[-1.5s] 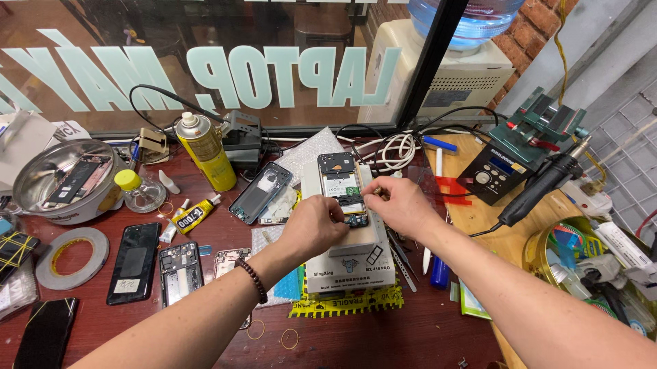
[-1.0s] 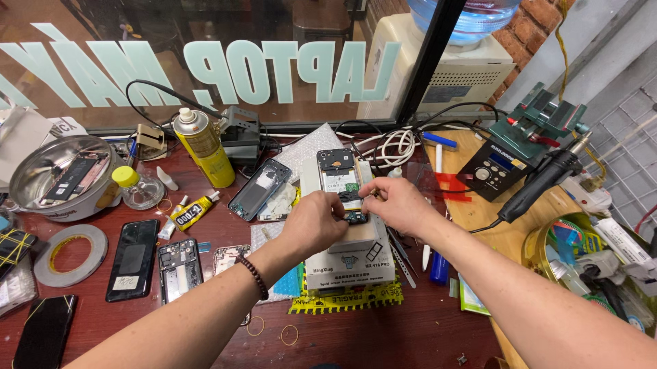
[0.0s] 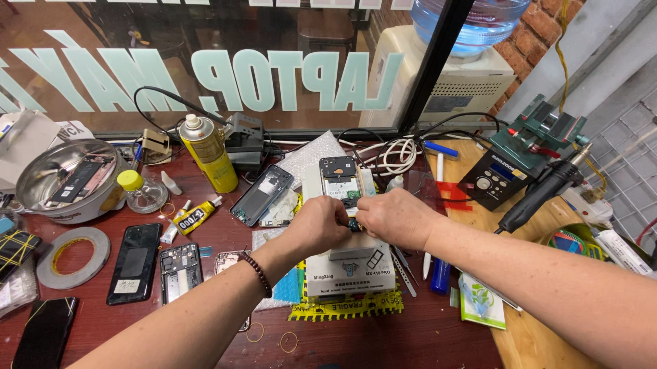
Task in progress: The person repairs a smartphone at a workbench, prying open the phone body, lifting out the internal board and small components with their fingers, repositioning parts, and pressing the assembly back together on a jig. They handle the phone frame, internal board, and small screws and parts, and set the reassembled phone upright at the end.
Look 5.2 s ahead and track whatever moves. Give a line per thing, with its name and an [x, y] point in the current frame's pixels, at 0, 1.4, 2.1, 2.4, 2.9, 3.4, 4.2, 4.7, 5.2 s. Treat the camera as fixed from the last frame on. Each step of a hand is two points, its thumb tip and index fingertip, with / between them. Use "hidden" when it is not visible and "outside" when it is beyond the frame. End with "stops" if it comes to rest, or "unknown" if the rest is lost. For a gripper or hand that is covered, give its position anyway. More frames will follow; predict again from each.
brass precision screwdriver: hidden [375, 196] [391, 222] [393, 223] [397, 223] [374, 218] [379, 218] [372, 219] [382, 215]
right hand: [367, 228]/[371, 224] [360, 214]/[356, 206] [365, 203]/[362, 206] [373, 209]/[366, 208] [372, 204]/[366, 209] [366, 232]/[366, 217] [371, 223]/[371, 212] [364, 229]/[364, 215] [371, 223]/[368, 213]

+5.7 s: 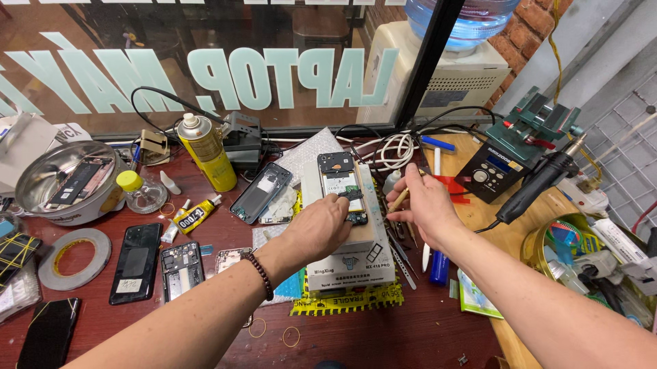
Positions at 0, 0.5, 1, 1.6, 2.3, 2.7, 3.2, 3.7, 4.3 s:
small blue charging board: [356, 218] [357, 218] [355, 217] [355, 218] [346, 220] [351, 218] [351, 218] [347, 220] [351, 191]
brass precision screwdriver: [399, 199] [394, 206] [366, 215] [362, 219] [364, 224] [361, 225] [361, 226] [365, 227] [380, 183]
left hand: [346, 223]/[337, 218] [345, 222]/[338, 218] [345, 225]/[338, 217] [346, 225]/[340, 218] [341, 233]/[336, 215] [347, 226]/[337, 221] [348, 224]/[336, 220] [343, 230]/[335, 218] [342, 196]/[344, 189]
right hand: [412, 167]/[400, 188] [404, 169]/[390, 187] [364, 222]/[365, 211] [372, 228]/[366, 216] [367, 229]/[364, 217] [366, 230]/[364, 221] [365, 231]/[364, 222] [362, 224]/[363, 218] [366, 190]/[365, 197]

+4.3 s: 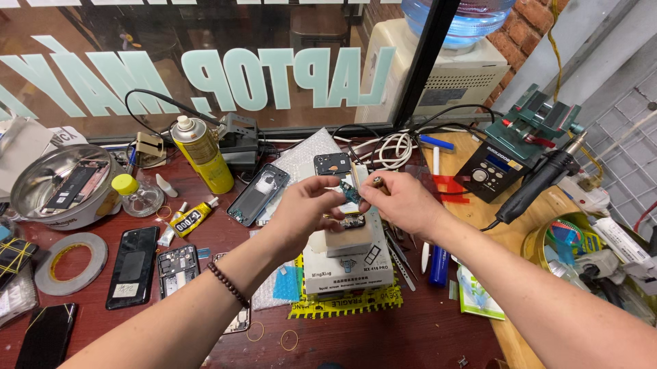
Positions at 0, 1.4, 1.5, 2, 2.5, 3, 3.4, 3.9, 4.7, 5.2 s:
small blue charging board: [349, 192] [344, 159] [344, 157] [345, 157] [343, 154] [301, 192] [252, 199] [308, 193] [347, 182] [348, 178]
brass precision screwdriver: [378, 183] [393, 155] [392, 154] [393, 155] [393, 153] [344, 178] [327, 175] [341, 177] [383, 172] [384, 171]
left hand: [339, 198]/[342, 190] [337, 169]/[342, 158] [334, 167]/[341, 156] [329, 163]/[342, 155] [330, 165]/[342, 156] [292, 200]/[293, 195] [241, 208]/[247, 200] [246, 225]/[246, 220] [240, 226]/[231, 215] [239, 223]/[228, 214]
right hand: [364, 191]/[363, 198] [362, 162]/[357, 157] [362, 161]/[358, 156] [366, 162]/[360, 158] [363, 162]/[360, 157] [320, 190]/[316, 181] [304, 189]/[301, 185] [319, 193]/[321, 189] [360, 181]/[360, 179] [363, 177]/[362, 176]

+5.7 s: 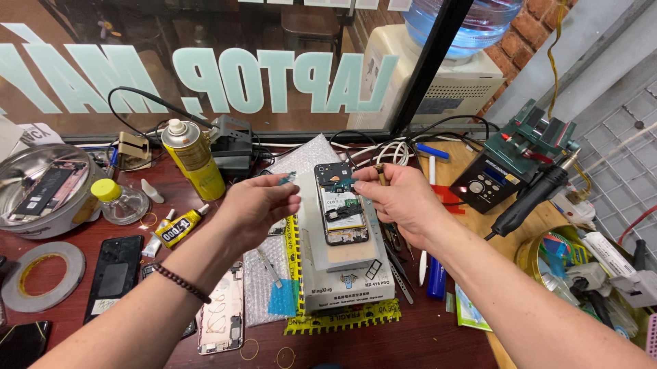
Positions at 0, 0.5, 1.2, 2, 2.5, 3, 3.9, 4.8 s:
small blue charging board: [344, 184] [341, 186] [341, 191] [342, 191] [344, 197] [341, 194] [312, 193] [318, 186]
small blue charging board: [286, 178] [332, 192] [340, 196] [339, 197] [337, 195] [328, 194] [195, 236] [196, 236]
brass precision screwdriver: [382, 176] [378, 178] [378, 182] [371, 191] [382, 189] [381, 183] [350, 181] [353, 175]
left hand: [287, 185]/[288, 181] [319, 193]/[332, 184] [329, 195]/[339, 189] [323, 191]/[333, 180] [321, 193]/[333, 183] [313, 196]/[326, 182] [188, 244]/[189, 245] [302, 191]/[298, 173]
right hand: [357, 186]/[355, 181] [354, 190]/[349, 178] [353, 194]/[355, 190] [353, 197]/[354, 183] [356, 198]/[355, 189] [355, 190]/[358, 185] [326, 192]/[327, 184] [325, 186]/[328, 180]

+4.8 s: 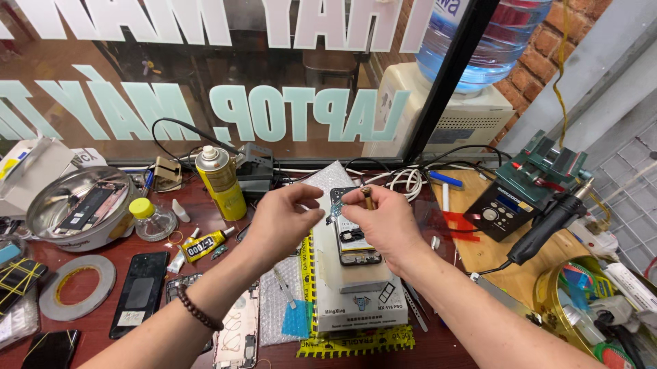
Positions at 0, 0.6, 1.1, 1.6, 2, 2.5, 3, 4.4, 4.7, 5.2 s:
small blue charging board: [336, 210] [348, 209] [350, 195] [349, 203] [348, 205] [351, 210] [353, 209] [351, 210] [355, 215] [356, 219]
brass precision screwdriver: [369, 200] [378, 201] [380, 201] [392, 202] [391, 201] [393, 205] [395, 205] [390, 207] [389, 210] [386, 214]
left hand: [320, 214]/[317, 198] [352, 220]/[347, 204] [346, 206]/[339, 195] [346, 214]/[340, 201] [346, 216]/[340, 203] [344, 221]/[343, 208] [345, 222]/[345, 206] stops
right hand: [342, 210]/[345, 204] [354, 210]/[353, 205] [362, 206]/[359, 206] [372, 206]/[366, 203] [371, 204]/[365, 203] [371, 211]/[366, 207] [372, 211]/[369, 208] [371, 210]/[369, 212] [364, 218]/[365, 214] [359, 219]/[359, 215]

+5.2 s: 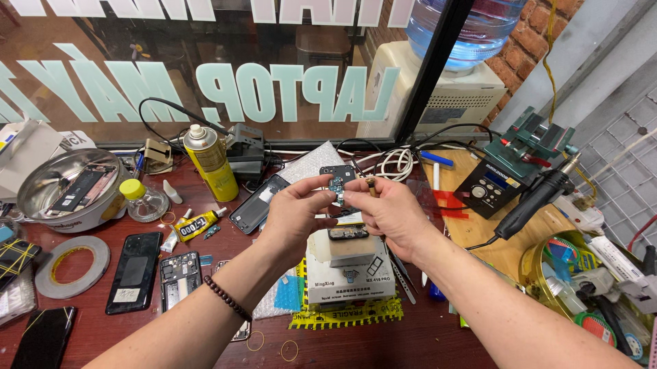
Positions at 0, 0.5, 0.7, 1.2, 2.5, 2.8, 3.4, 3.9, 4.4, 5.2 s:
small blue charging board: [343, 195] [344, 198] [345, 198] [345, 198] [344, 191] [344, 191] [346, 196] [346, 197] [347, 222] [347, 237]
brass precision screwdriver: [373, 189] [372, 190] [372, 189] [374, 189] [382, 183] [382, 183] [381, 185] [381, 186] [379, 216] [382, 227]
left hand: [332, 195]/[335, 181] [334, 198]/[341, 184] [333, 195]/[343, 183] [332, 196]/[344, 184] [332, 198]/[335, 191] [332, 197]/[336, 190] [333, 192]/[337, 196] [330, 192]/[334, 195] [337, 225]/[338, 224] [335, 248]/[334, 237]
right hand: [346, 194]/[346, 190] [350, 195]/[345, 183] [352, 195]/[346, 183] [351, 197]/[347, 183] [356, 190]/[357, 182] [356, 192]/[358, 184] [358, 189]/[360, 191] [359, 189]/[360, 193] [358, 226]/[358, 224] [363, 240]/[362, 236]

